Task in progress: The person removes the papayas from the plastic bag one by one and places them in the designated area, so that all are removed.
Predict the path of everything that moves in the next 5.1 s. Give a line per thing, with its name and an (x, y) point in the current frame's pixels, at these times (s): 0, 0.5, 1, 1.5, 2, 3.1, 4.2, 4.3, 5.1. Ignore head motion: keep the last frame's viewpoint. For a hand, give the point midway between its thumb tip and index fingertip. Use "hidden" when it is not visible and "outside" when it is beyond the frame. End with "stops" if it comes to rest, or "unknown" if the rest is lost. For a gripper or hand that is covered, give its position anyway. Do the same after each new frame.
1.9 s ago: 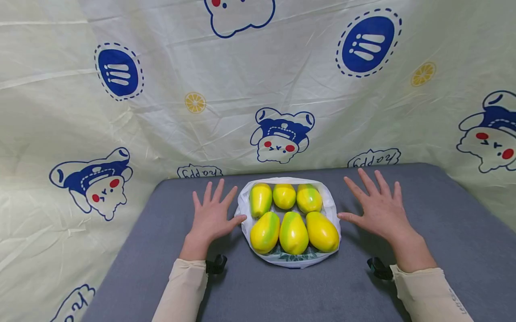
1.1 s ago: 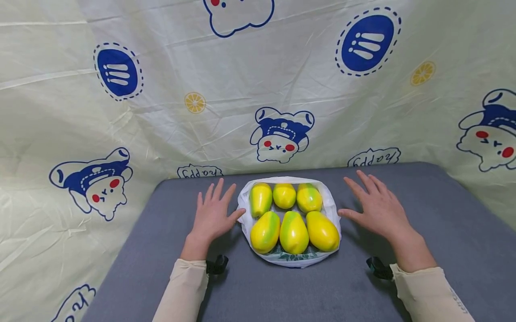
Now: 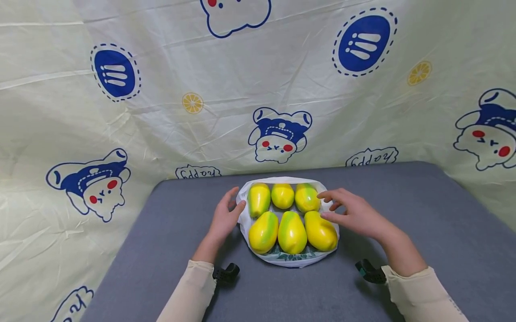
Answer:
yellow-green papaya: (321, 232) (321, 232) (321, 232) (319, 231) (319, 232) (319, 225) (330, 203) (333, 199) (354, 184)
right hand: (327, 206) (324, 212) (325, 219) (325, 223) (322, 226) (325, 222) (342, 196) (345, 191) (368, 179)

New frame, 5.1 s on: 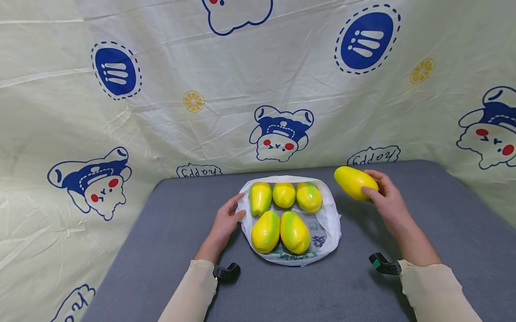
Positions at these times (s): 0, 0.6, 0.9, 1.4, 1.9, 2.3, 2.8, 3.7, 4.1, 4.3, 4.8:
yellow-green papaya: (356, 183) (360, 190) (363, 192) (363, 192) (359, 194) (344, 195) stops
right hand: (370, 178) (373, 184) (373, 187) (373, 189) (373, 187) (368, 185) (357, 179) (304, 208) (296, 223) (294, 226) (296, 228)

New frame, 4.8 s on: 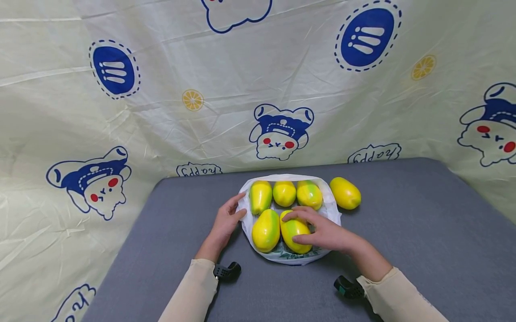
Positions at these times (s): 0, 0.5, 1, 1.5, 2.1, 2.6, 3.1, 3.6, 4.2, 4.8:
yellow-green papaya: (296, 232) (299, 220) (316, 197) (353, 174) (375, 175) (381, 183) (379, 191) (374, 193) stops
right hand: (296, 227) (302, 216) (320, 192) (359, 167) (384, 167) (387, 174) (385, 181) (379, 185) (377, 186) (378, 180)

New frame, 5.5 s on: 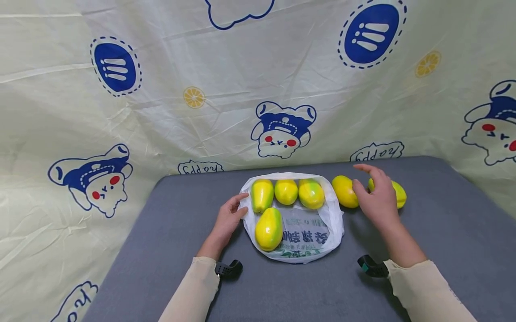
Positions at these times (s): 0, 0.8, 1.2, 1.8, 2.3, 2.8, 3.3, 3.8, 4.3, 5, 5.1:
yellow-green papaya: (311, 194) (311, 194) (311, 194) (311, 193) (311, 194) (312, 195) (322, 201) (345, 211) (362, 217) (376, 222) (378, 223)
right hand: (364, 172) (327, 184) (324, 183) (316, 190) (314, 192) (317, 195) (330, 203) (351, 212) (370, 214) (386, 217) (387, 217)

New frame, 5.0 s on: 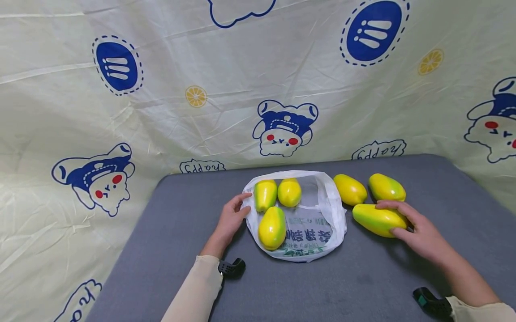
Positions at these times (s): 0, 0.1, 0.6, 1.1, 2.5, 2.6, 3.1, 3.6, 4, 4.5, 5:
left hand: (261, 199) (261, 199) (260, 199) (260, 199) (261, 199) (261, 199) (261, 197) (261, 189) (275, 204) (284, 217) (289, 221)
right hand: (388, 215) (390, 215) (393, 217) (395, 212) (341, 189) (339, 190) (337, 196) stops

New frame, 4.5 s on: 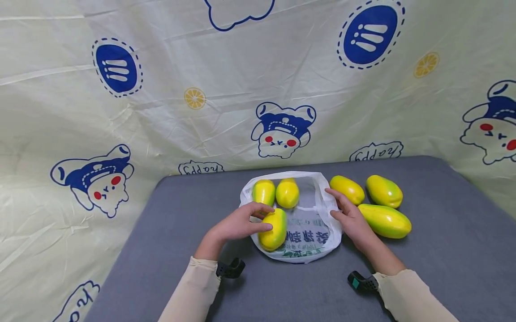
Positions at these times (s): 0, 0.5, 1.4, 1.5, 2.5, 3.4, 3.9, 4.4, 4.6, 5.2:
yellow-green papaya: (272, 230) (275, 230) (273, 217) (270, 214) (224, 191) (210, 200) (212, 201) (211, 201) (208, 200) (208, 199)
left hand: (282, 218) (288, 222) (283, 210) (281, 208) (233, 183) (222, 193) (224, 194) (223, 192) (220, 189) (237, 184)

